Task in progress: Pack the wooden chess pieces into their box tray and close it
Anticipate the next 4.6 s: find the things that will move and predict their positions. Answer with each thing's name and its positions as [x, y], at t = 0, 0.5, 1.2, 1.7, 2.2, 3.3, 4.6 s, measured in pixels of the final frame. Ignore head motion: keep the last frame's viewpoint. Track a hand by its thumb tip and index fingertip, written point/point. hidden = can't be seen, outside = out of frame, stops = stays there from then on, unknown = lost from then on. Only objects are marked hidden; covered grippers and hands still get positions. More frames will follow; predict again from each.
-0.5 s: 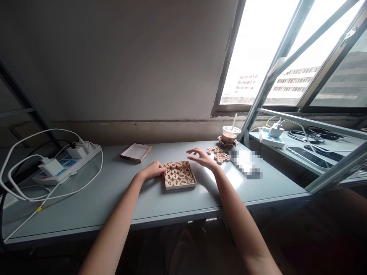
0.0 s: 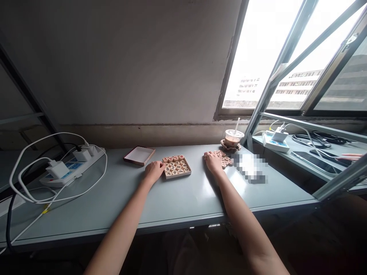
round wooden chess piece: hidden [188, 160] [178, 162] hidden hidden hidden hidden
round wooden chess piece: hidden hidden [209, 162] [207, 160] [206, 158] [191, 160] hidden
left hand: [164, 165]/[163, 171] [166, 164]/[165, 168] [175, 166]/[170, 159] [174, 167]/[169, 159] [168, 165]/[167, 159] [171, 166]/[169, 172] [171, 167]/[169, 172]
right hand: [208, 157]/[205, 156] [188, 161]/[187, 160] [178, 167]/[178, 164] [203, 163]/[205, 158] [202, 158]/[202, 159] [191, 160]/[188, 155] [188, 164]/[188, 163]

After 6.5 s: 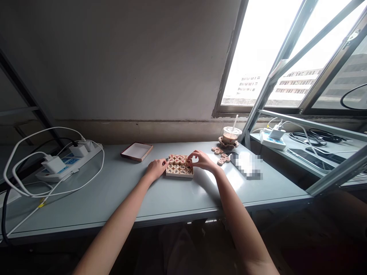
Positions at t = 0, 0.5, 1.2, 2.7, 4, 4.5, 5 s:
round wooden chess piece: hidden hidden hidden hidden [199, 158] [187, 156] [178, 163]
left hand: [168, 162]/[166, 168] [168, 162]/[166, 167] [168, 163]/[166, 170] [172, 165]/[169, 171] [173, 167]/[167, 174] [175, 168]/[166, 174] [171, 164]/[164, 173]
right hand: [188, 164]/[188, 161] [196, 155]/[198, 150] [206, 156]/[207, 156] [202, 153]/[205, 146] [200, 156]/[199, 156] [186, 158]/[187, 156] [178, 167]/[178, 165]

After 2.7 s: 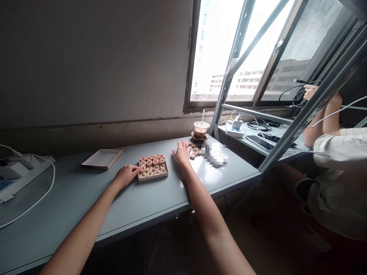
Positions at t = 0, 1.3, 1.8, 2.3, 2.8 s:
round wooden chess piece: hidden [173, 156] [158, 156] [149, 165] [150, 164]
left hand: [143, 168]/[141, 174] [144, 170]/[138, 179] stops
right hand: [175, 150]/[178, 143] [173, 153]/[173, 153] [157, 158]/[158, 156] [149, 169]/[149, 166] [152, 166]/[152, 163]

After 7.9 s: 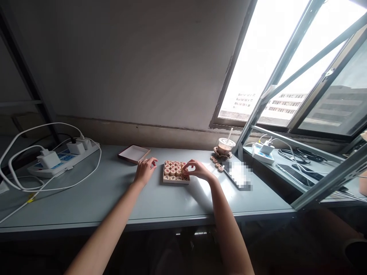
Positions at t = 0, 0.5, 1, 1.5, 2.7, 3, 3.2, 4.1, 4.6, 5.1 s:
round wooden chess piece: hidden hidden hidden [195, 166] [168, 173] [170, 169] [170, 172] hidden hidden hidden
round wooden chess piece: hidden hidden hidden hidden hidden hidden hidden hidden [191, 168] [175, 173]
left hand: [156, 166]/[158, 162] [156, 158]/[154, 155] [158, 161]/[156, 157] [157, 163]/[154, 157] [162, 150]/[165, 151] [162, 152]/[160, 153] [166, 157]/[162, 158] [157, 150]/[158, 151] [165, 153]/[165, 158] [162, 148]/[170, 156]
right hand: [185, 172]/[183, 170] [197, 162]/[198, 158] [203, 166]/[202, 163] [194, 167]/[196, 163] [170, 177]/[168, 172] [171, 177]/[168, 168] [171, 178]/[167, 169] [203, 167]/[205, 161] [190, 166]/[187, 164] [175, 174]/[172, 172]

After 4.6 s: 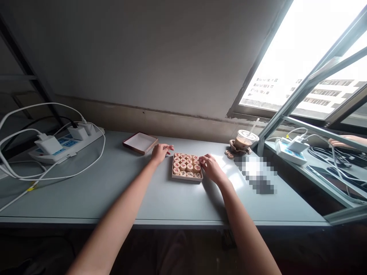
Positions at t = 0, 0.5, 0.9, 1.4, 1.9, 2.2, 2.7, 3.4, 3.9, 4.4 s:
round wooden chess piece: [202, 163] [185, 168] stops
round wooden chess piece: hidden hidden hidden hidden hidden hidden [209, 159] [195, 166] [193, 166] [193, 168]
left hand: [174, 145]/[174, 150] [172, 138]/[180, 148] [170, 138]/[179, 148] [170, 138]/[179, 147] [175, 148]/[175, 142] [175, 148]/[173, 142] [177, 147]/[174, 145] [175, 145]/[175, 146] [178, 148]/[175, 148] [179, 150]/[176, 149]
right hand: [202, 161]/[199, 158] [187, 172]/[183, 169] [184, 174]/[180, 170] [185, 172]/[183, 171] [220, 154]/[223, 147] [221, 155]/[222, 153] [210, 159]/[207, 154] [198, 169]/[193, 165] [197, 171]/[192, 165] [196, 172]/[189, 166]

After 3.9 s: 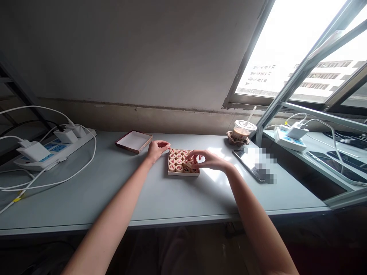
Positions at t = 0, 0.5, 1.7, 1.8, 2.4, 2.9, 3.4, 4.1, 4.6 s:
round wooden chess piece: hidden [215, 156] [215, 156] [213, 156] [202, 155] [194, 165] [194, 167] [193, 164] [194, 158]
left hand: [172, 145]/[170, 145] [174, 146]/[171, 146] [170, 144]/[170, 142] [169, 144]/[170, 144] [166, 139]/[170, 140] [169, 140]/[171, 140] [170, 145]/[169, 139] [169, 144]/[160, 140] [165, 143]/[169, 143]
right hand: [192, 167]/[187, 161] [191, 168]/[184, 162] [190, 167]/[187, 164] [194, 158]/[191, 157] [201, 157]/[200, 155] [196, 171]/[191, 167] [196, 172]/[192, 167] [190, 165]/[191, 166] [194, 155]/[193, 156]

